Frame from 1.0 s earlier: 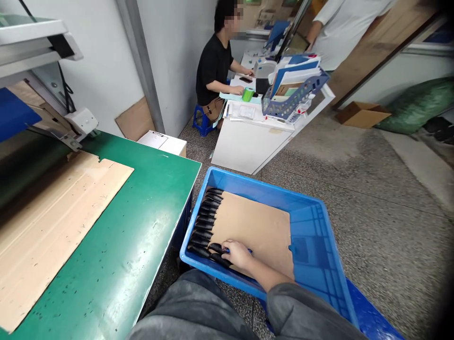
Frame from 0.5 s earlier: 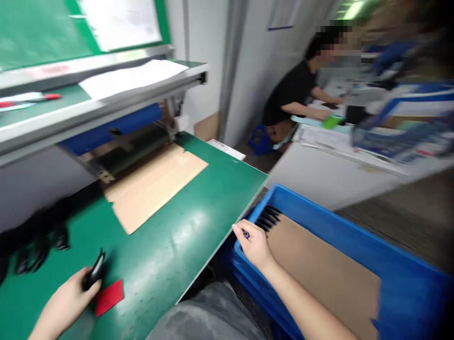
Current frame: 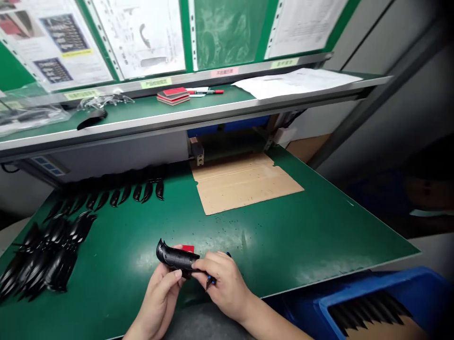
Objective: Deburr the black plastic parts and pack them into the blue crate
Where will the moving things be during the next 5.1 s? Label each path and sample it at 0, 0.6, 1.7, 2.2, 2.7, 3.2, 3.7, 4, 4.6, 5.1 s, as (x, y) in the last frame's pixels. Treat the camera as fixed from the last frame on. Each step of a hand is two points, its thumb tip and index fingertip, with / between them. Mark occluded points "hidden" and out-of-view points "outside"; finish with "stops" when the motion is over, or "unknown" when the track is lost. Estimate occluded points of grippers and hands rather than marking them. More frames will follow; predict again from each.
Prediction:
curved black plastic parts: (177, 257) (185, 253) (191, 263) (189, 266) (185, 257) (189, 267) (187, 266) (185, 264) (187, 267) (189, 266)
blue utility knife: (215, 275) (232, 235) (214, 251) (217, 251) (219, 251) (222, 250) (229, 246) (220, 249) (221, 253) (221, 256)
left hand: (179, 267)/(182, 250) (183, 260)/(180, 244) (191, 272)/(182, 254) (189, 277)/(180, 257) (187, 263)/(176, 248) (196, 281)/(182, 260) (190, 278)/(180, 259) (187, 274)/(177, 255) (190, 281)/(177, 259) (195, 278)/(183, 260)
right hand: (196, 273)/(193, 270) (203, 271)/(201, 245) (218, 268)/(209, 260) (215, 270)/(217, 273) (202, 282)/(207, 270) (213, 250)/(217, 261) (223, 238)/(227, 250) (219, 258)/(209, 246) (215, 264)/(211, 266) (225, 252)/(222, 270)

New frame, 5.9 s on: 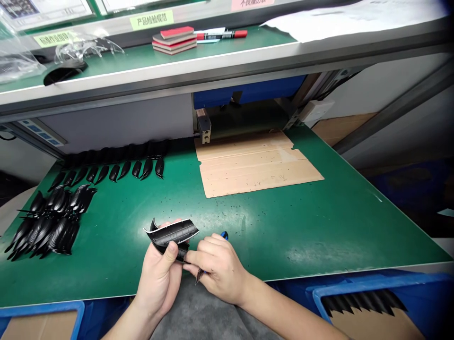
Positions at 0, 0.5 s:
blue utility knife: (220, 240) (237, 234)
left hand: (174, 236)/(175, 223) (174, 250)/(169, 232)
right hand: (187, 266)/(186, 260) (193, 269)/(195, 240)

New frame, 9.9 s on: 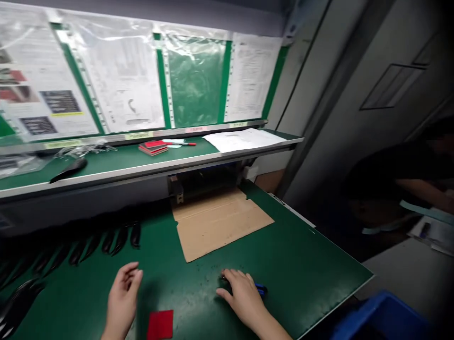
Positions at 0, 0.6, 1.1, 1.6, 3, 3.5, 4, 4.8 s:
blue utility knife: (257, 288) (265, 277) (270, 270) stops
red sanding pad: (160, 324) (160, 324) (160, 324) (160, 324) outside outside (219, 323) (220, 302)
black plastic sprue runner: hidden hidden (160, 264) (101, 319) (101, 319) (101, 319) (101, 317) (112, 335)
pair of long black plastic parts: hidden hidden (154, 288) outside outside outside outside outside
small ribbed black plastic part: hidden hidden (160, 251) (95, 295) (95, 295) (95, 295) (96, 294) (125, 278)
small curved black plastic part: hidden hidden (178, 251) (120, 286) (120, 286) (120, 286) (121, 287) (134, 279)
left hand: (139, 273)/(136, 267) (209, 190)/(205, 185) (148, 322)/(148, 291) outside unknown

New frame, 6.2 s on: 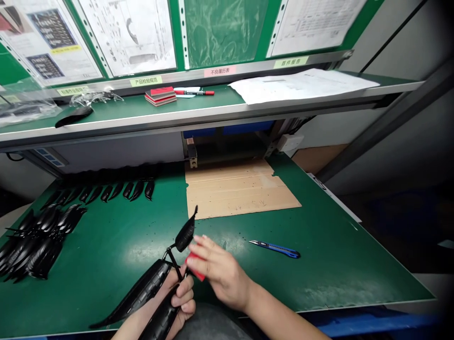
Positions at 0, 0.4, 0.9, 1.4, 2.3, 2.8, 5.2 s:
red sanding pad: (196, 266) (197, 262) (202, 247) (214, 237) (194, 259) stops
black plastic sprue runner: (175, 263) (175, 265) (173, 266) (179, 266) (194, 276) (183, 270) (112, 260)
pair of long black plastic parts: (148, 304) (160, 307) (156, 306) (164, 303) (201, 293) (182, 289) hidden
small ribbed black plastic part: (186, 232) (195, 230) (193, 232) (198, 232) hidden hidden hidden
small curved black plastic part: hidden (195, 244) (192, 253) (197, 250) (200, 251) (209, 245) hidden
left hand: (186, 264)/(184, 277) (183, 255)/(181, 265) (183, 259)/(188, 263) (188, 259)/(192, 263) (201, 256)/(196, 244) (189, 251)/(172, 254) (132, 233)/(135, 242)
right hand: (206, 268)/(189, 259) (202, 254)/(198, 258) (205, 250)/(194, 243) (213, 238)/(205, 239) (199, 260)/(201, 254) (214, 250)/(210, 244) unknown

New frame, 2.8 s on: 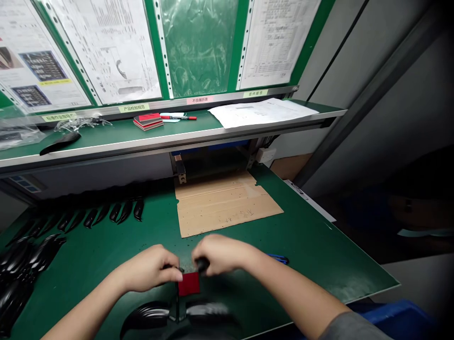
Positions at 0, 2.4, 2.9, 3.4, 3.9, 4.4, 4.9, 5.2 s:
blue utility knife: (277, 258) (277, 258) (277, 258) (277, 258) (268, 257) (262, 255) (214, 282) (215, 279)
black plastic sprue runner: (177, 295) (114, 287) hidden hidden hidden hidden hidden hidden
pair of long black plastic parts: (177, 316) hidden hidden (155, 280) (218, 324) (241, 334) (188, 316) (182, 316)
small curved black plastic part: (202, 264) hidden hidden (217, 256) stops
left hand: (182, 273)/(165, 280) (121, 261)/(123, 271) outside (152, 276)/(162, 269) (213, 308)/(225, 318) (235, 316)/(250, 321) (192, 293)/(200, 276) (186, 289)/(197, 286)

